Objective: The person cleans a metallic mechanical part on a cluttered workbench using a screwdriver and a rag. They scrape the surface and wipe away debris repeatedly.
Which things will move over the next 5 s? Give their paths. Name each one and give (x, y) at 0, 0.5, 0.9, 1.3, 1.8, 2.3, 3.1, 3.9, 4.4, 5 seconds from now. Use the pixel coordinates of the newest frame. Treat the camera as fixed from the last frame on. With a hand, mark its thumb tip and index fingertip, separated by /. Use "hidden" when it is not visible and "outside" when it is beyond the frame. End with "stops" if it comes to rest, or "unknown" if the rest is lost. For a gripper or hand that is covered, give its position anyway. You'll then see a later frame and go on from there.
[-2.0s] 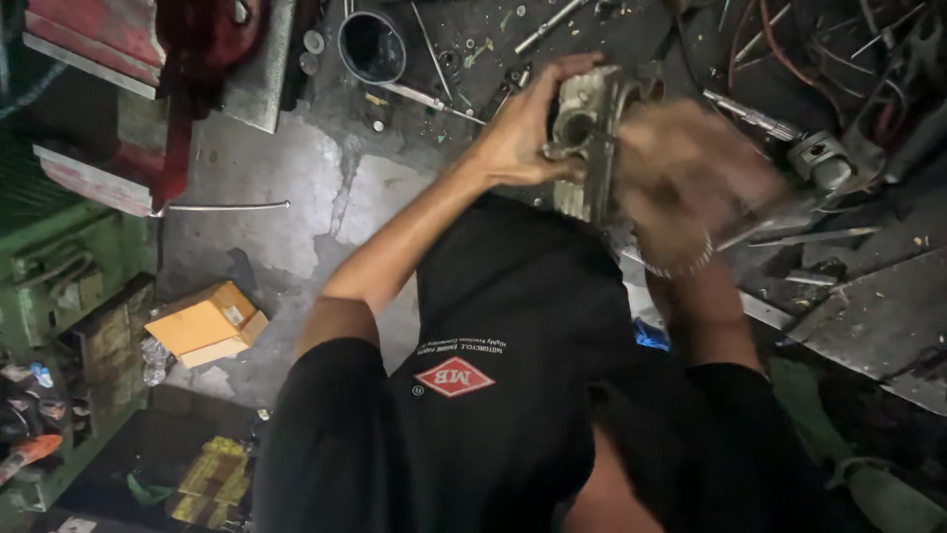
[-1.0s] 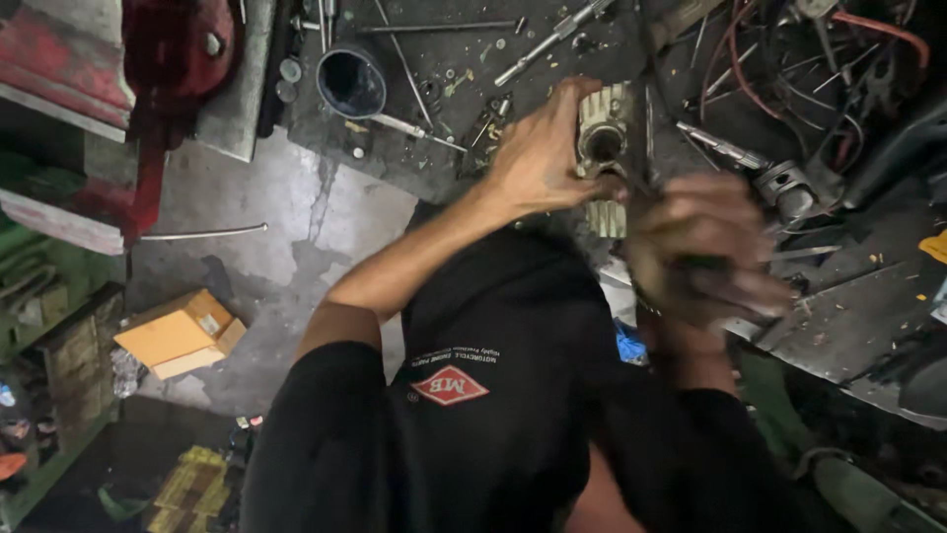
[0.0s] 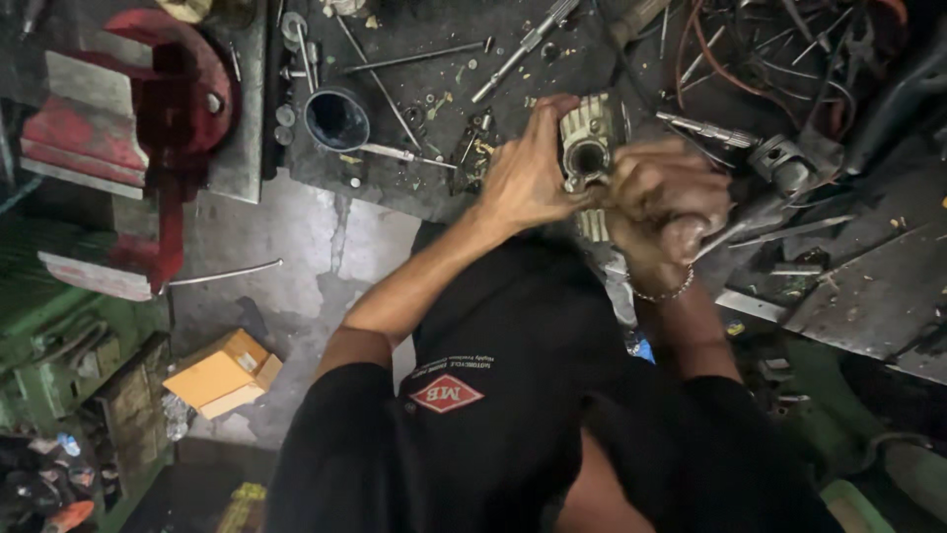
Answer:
finned metal cylinder head: (595, 163) (610, 179) (603, 188) (605, 167) (609, 159) (609, 161) (611, 162) (613, 165) (608, 167) (645, 176)
long screwdriver with green handle: (651, 207) (681, 242) (699, 260) (714, 294) (727, 322) (702, 247) (708, 182) (793, 207) (702, 208) (719, 237)
left hand: (606, 194)/(565, 96) (615, 225)/(599, 107) (584, 242)/(619, 113) (605, 201)/(569, 80) (607, 192)/(570, 82) (609, 198)/(569, 83) (614, 201)/(570, 84) (617, 199)/(571, 86) (619, 200)/(571, 87) (616, 217)/(588, 106)
right hand: (742, 274)/(679, 252) (754, 266)/(693, 253) (784, 308)/(716, 283) (849, 492)/(818, 415) (839, 473)/(812, 404) (827, 379)/(797, 307) (878, 275)/(881, 202) (892, 267)/(918, 197) (788, 252)/(795, 185) (838, 237)/(891, 258)

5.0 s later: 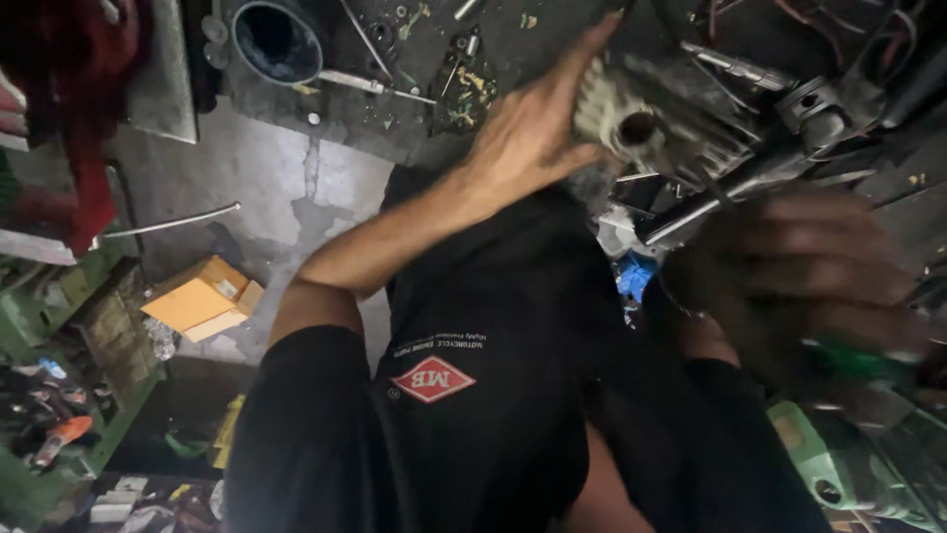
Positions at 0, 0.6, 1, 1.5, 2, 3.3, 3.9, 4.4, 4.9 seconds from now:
finned metal cylinder head: (656, 121) (685, 130) (618, 96) (631, 100) (634, 102) (615, 92) (614, 111) (609, 104) (629, 110)
long screwdriver with green handle: (732, 207) (789, 265) (780, 325) (670, 227) (743, 273) (728, 312) (758, 346) (765, 348) (782, 270)
left hand: (617, 168)/(597, 27) (651, 170)/(673, 71) (599, 145)/(567, 51) (611, 144)/(585, 51) (616, 147)/(581, 45) (611, 156)/(552, 27) (605, 183)/(604, 52) (608, 161)/(593, 30) (634, 177)/(614, 44)
right hand: (868, 219)/(927, 253) (864, 330)/(912, 389) (730, 389)/(853, 345) (692, 337)/(800, 236) (772, 425)/(872, 350) (774, 485)/(828, 415) (778, 481)/(817, 429) (777, 435)/(794, 354) (814, 358)/(809, 266)

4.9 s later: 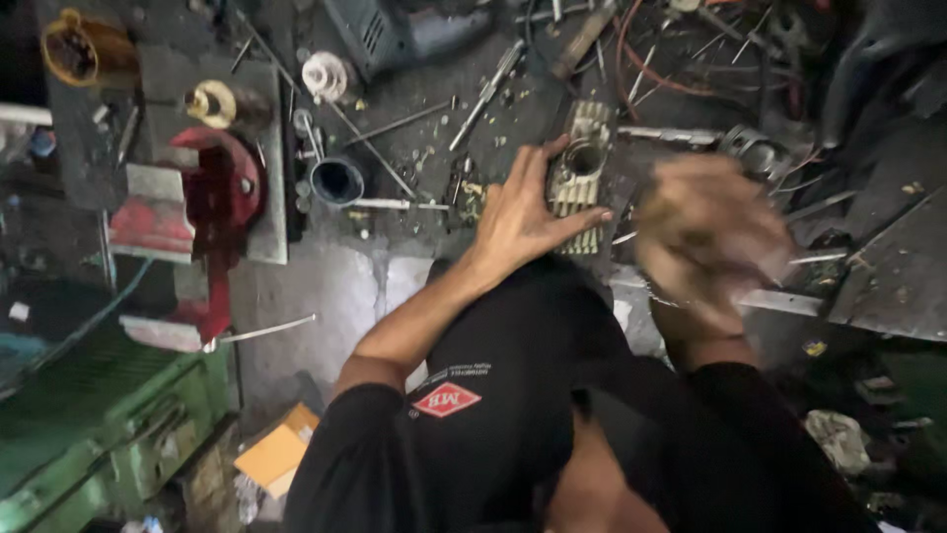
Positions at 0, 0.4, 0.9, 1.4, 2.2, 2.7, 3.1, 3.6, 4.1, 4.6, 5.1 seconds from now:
finned metal cylinder head: (583, 175) (579, 180) (596, 174) (592, 173) (619, 169) (600, 161) (596, 159) (611, 176) (603, 177) (561, 174) (531, 170)
long screwdriver with green handle: (692, 230) (647, 231) (752, 336) (634, 205) (671, 181) (630, 191) (626, 177) (669, 230) (614, 198) (748, 135) (640, 78)
left hand: (604, 221)/(558, 136) (581, 242)/(549, 149) (603, 205)/(580, 102) (608, 218)/(590, 116) (615, 198)/(583, 123) (607, 202)/(547, 114) (611, 199)/(565, 110) (619, 215)/(576, 125) (613, 215)/(588, 126) (555, 214)/(553, 168) (530, 250)/(534, 236)
right hand: (748, 293)/(715, 223) (699, 277)/(653, 252) (823, 428)/(753, 369) (697, 261)/(653, 244) (807, 257)/(744, 239) (673, 248)/(650, 223) (633, 206)/(636, 180) (724, 312)/(721, 276) (675, 243)/(645, 200) (808, 125)/(772, 137) (667, 35)/(646, 90)

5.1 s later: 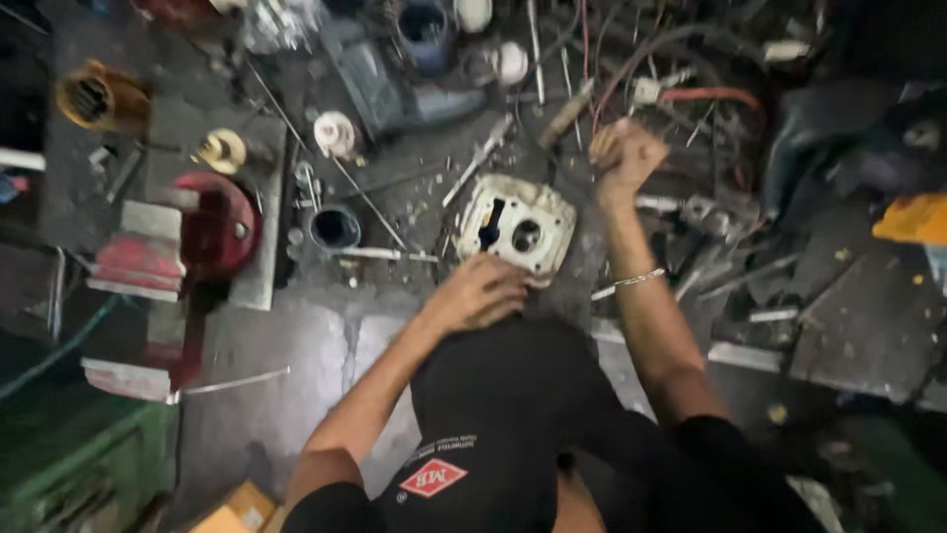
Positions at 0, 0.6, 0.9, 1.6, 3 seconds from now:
finned metal cylinder head: (516, 228) (548, 238) (561, 240) (553, 244) (553, 244)
long screwdriver with green handle: (614, 151) (606, 260) (622, 322) (658, 119) hidden
left hand: (514, 303)/(519, 289) (517, 223)/(529, 214) (529, 218)/(534, 206) (477, 252)/(473, 232) (726, 392)/(735, 377)
right hand: (636, 118)/(618, 161) (667, 244)/(652, 276) (650, 365)/(633, 368) (690, 78)/(654, 101) (735, 404)/(735, 393)

